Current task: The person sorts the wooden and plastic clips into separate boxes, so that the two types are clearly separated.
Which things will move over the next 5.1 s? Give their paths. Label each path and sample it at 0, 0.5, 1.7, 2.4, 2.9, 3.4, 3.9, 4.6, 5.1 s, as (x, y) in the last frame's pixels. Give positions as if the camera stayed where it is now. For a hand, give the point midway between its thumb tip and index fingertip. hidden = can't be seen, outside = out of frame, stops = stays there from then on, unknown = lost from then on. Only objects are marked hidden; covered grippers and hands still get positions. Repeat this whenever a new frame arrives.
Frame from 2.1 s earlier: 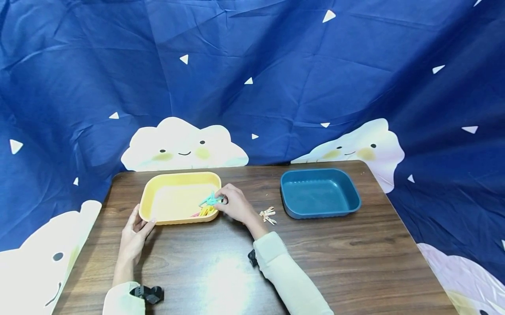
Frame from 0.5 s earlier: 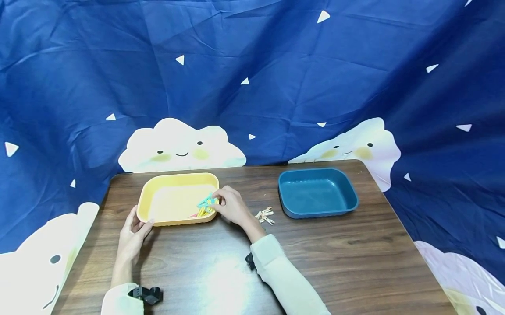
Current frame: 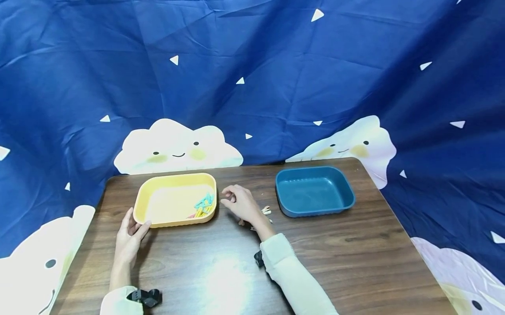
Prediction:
left hand: (146, 213) (149, 210) (230, 210) (246, 213) (251, 214) (251, 214) (252, 216) (248, 218) (248, 217)
right hand: (228, 196) (243, 189) (277, 178) (305, 177) (325, 180) (343, 183) (351, 187) (355, 192) (355, 193)

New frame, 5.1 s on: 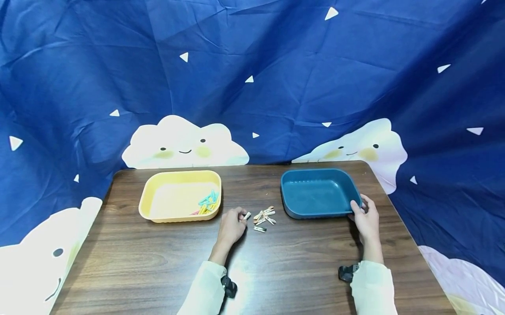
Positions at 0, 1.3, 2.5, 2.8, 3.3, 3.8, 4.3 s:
wooden clip with orange decoration: (247, 216) (255, 209) (273, 203) (283, 202) (289, 201) (295, 205) (302, 209)
left hand: (252, 217) (262, 211) (280, 205) (289, 203) (296, 203) (299, 202) (295, 201)

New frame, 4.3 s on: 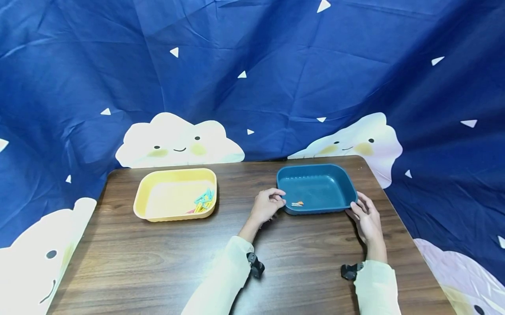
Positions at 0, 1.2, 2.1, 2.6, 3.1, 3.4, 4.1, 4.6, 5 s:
wooden clip with pale yellow decoration: hidden (257, 216) (258, 213) (257, 211) (255, 210) (254, 209) (258, 207) (263, 201) (266, 199)
left hand: (290, 197) (265, 205) (265, 211) (265, 210) (263, 208) (262, 208) (267, 205) (271, 199) (275, 196)

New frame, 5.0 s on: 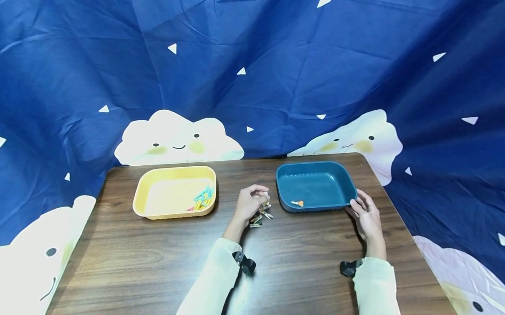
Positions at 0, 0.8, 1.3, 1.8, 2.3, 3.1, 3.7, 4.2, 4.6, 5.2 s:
wooden clip with pale yellow decoration: (266, 197) (276, 199) (280, 198) (284, 199) (289, 202) stops
left hand: (275, 194) (284, 193) (289, 193) (291, 193) (288, 194) (271, 193) (271, 199) (271, 202) (274, 205) (274, 206)

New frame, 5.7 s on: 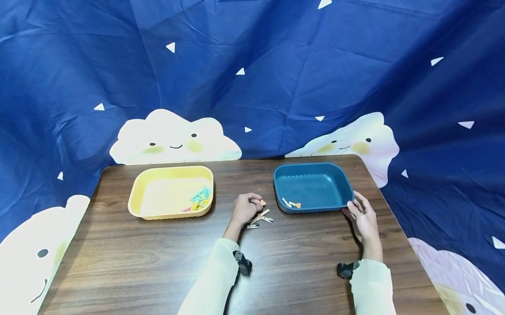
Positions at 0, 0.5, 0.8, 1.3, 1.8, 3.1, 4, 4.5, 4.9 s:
wooden clip with peach decoration: (262, 202) (259, 199) (258, 198) (261, 198) (267, 195) (277, 192) (282, 194) stops
left hand: (268, 203) (265, 201) (264, 199) (268, 199) (273, 196) (284, 193) (288, 195) stops

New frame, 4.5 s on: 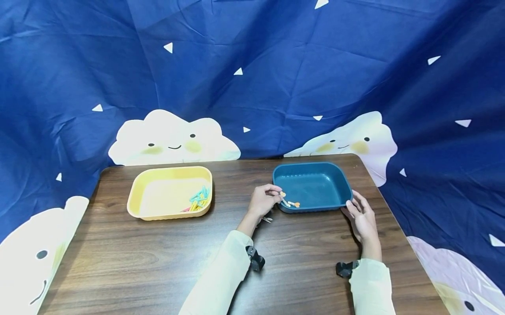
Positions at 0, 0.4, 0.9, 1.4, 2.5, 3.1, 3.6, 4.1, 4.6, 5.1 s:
left hand: (288, 195) (288, 193) (284, 192) (279, 193) (270, 204) (271, 208) (270, 209) (269, 206) stops

